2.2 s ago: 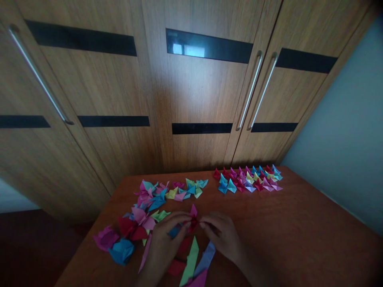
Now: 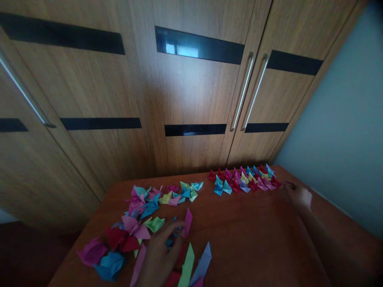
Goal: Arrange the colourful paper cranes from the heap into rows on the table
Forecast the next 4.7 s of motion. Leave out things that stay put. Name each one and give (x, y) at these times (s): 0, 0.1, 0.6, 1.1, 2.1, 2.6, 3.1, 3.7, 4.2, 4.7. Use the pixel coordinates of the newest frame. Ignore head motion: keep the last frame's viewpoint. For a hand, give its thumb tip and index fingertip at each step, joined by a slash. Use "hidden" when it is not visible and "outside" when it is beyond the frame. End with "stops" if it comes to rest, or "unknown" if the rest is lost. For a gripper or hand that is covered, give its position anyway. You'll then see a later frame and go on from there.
light green paper crane: hidden hidden hidden hidden (188, 214) (198, 215) (199, 221) (198, 220) (247, 180) (285, 179)
left hand: (182, 233)/(188, 228) (181, 233)/(187, 228) (176, 227)/(182, 219) (202, 197)/(198, 181) (179, 222)/(183, 216) (193, 224)/(199, 226) (186, 233)/(201, 226) (188, 223)/(192, 222) (188, 229)/(195, 224) (193, 238)/(202, 235)
right hand: (285, 184)/(285, 183) (280, 180)/(281, 179) (206, 210)/(203, 213) (208, 211)/(204, 213) (207, 213)/(203, 216) (206, 211)/(203, 215) (204, 222)/(198, 221) (207, 220)/(203, 217) (258, 187)/(255, 184) (292, 183)/(293, 184)

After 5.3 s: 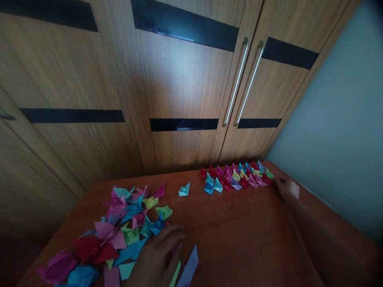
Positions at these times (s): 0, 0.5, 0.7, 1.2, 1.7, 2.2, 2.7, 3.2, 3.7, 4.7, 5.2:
pale turquoise paper crane: (184, 190) (184, 190) (184, 190) (184, 190) (184, 190) (188, 190) (185, 235) (218, 194) (282, 190) (276, 185) (279, 188)
left hand: (177, 245)/(187, 239) (164, 240)/(173, 229) (144, 260)/(152, 245) (149, 247)/(160, 232) (182, 201)/(183, 189) (181, 195)/(185, 192) (173, 241)/(180, 238) (173, 246)/(182, 235) (177, 252)/(187, 244) (178, 252)/(188, 244) (135, 279)/(144, 255)
right hand: (275, 178)/(278, 179) (274, 177)/(273, 177) (251, 183)/(249, 182) (204, 213)/(202, 218) (205, 214)/(202, 218) (205, 213)/(203, 218) (200, 237)/(195, 229) (232, 206)/(228, 202) (289, 195)/(292, 196) (281, 188)/(284, 188) (249, 197)/(246, 192)

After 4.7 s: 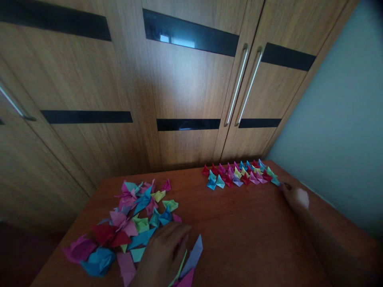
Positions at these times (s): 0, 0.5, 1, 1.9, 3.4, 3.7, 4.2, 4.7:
light green paper crane: (171, 206) (171, 206) (171, 206) (177, 199) (198, 237) (189, 220) (183, 218) (264, 181)
flat lavender folded paper: (193, 255) (193, 255) (194, 256) (204, 251) stops
flat light green folded paper: (177, 265) (177, 265) (180, 255) (180, 234) stops
flat magenta folded paper: (187, 280) (187, 280) (184, 282) (180, 253) stops
left hand: (185, 237)/(193, 231) (148, 259)/(154, 240) outside/(183, 268) (171, 200)/(177, 198) (185, 240)/(194, 238) (177, 226)/(183, 224) (172, 222)/(178, 217) (179, 229)/(186, 223)
right hand: (281, 185)/(284, 185) (249, 192)/(247, 188) (197, 208)/(193, 210) (199, 201)/(195, 204) (198, 204)/(195, 208) (197, 210)/(193, 211) (194, 218)/(191, 221) (272, 189)/(272, 187)

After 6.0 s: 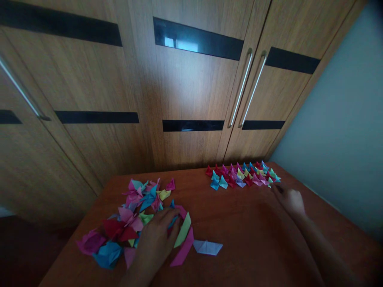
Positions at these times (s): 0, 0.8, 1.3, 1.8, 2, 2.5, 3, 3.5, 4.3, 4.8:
blue paper crane: (172, 209) (172, 209) (178, 207) (190, 210) (190, 215) (189, 219) (194, 210) (270, 184) (267, 187) (267, 188)
left hand: (176, 220)/(182, 214) (172, 252)/(182, 236) (171, 211)/(173, 209) (178, 213)/(183, 208) (178, 218)/(184, 216) (181, 220)/(184, 222) (180, 219)/(183, 213) (186, 226)/(192, 224) (187, 227)/(192, 223) (177, 221)/(182, 217)
right hand: (272, 186)/(272, 186) (202, 204)/(199, 207) (204, 204)/(201, 208) (205, 203)/(201, 208) (201, 213)/(197, 212) (197, 220)/(194, 222) (204, 213)/(198, 214) (276, 192)/(277, 191) (272, 192)/(273, 193) (271, 191)/(272, 190)

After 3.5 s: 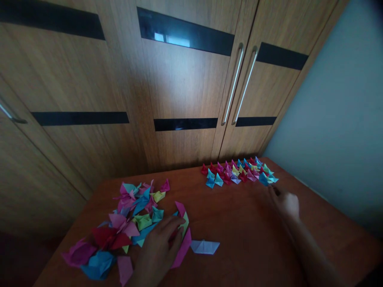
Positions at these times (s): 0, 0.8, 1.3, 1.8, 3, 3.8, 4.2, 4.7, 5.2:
teal paper crane: (157, 214) (157, 214) (157, 214) (157, 214) (172, 206) (189, 221) (223, 180) (253, 185) (253, 183)
left hand: (182, 228)/(188, 225) (183, 229)/(188, 224) (173, 223)/(178, 218) (155, 215)/(158, 209) (163, 204)/(167, 202) (180, 224)/(182, 227) (182, 223)/(185, 220) (183, 224)/(187, 222) (182, 225)/(187, 223)
right hand: (270, 187)/(271, 186) (266, 187)/(268, 187) (265, 186)/(266, 185) (212, 197)/(210, 198) (209, 203)/(205, 206) (198, 223)/(193, 220) (236, 187)/(233, 185) (258, 188)/(260, 188) (257, 187)/(259, 187)

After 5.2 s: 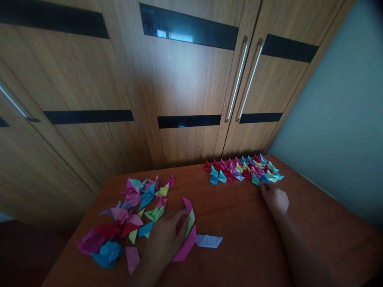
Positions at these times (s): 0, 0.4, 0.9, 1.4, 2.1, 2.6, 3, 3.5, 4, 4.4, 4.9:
yellow paper crane: (163, 191) (163, 191) (163, 191) (163, 191) (163, 191) (163, 191) (163, 191) (163, 191) (177, 190) (187, 190) (193, 204)
left hand: (185, 219)/(190, 217) (186, 219)/(190, 217) (186, 219)/(191, 217) (183, 220)/(189, 217) (184, 219)/(189, 218) (183, 218)/(188, 218) (182, 215)/(187, 214) (166, 188)/(166, 187) (173, 187)/(173, 189) (182, 184)/(184, 186) (186, 196)/(188, 197)
right hand: (261, 184)/(263, 185) (261, 185)/(264, 185) (265, 184)/(271, 186) (268, 183)/(271, 184) (246, 178)/(246, 176) (269, 187)/(269, 187) (258, 182)/(257, 179) (218, 192)/(214, 192) (218, 193)/(213, 192) (218, 192)/(213, 192) (211, 201)/(206, 200)

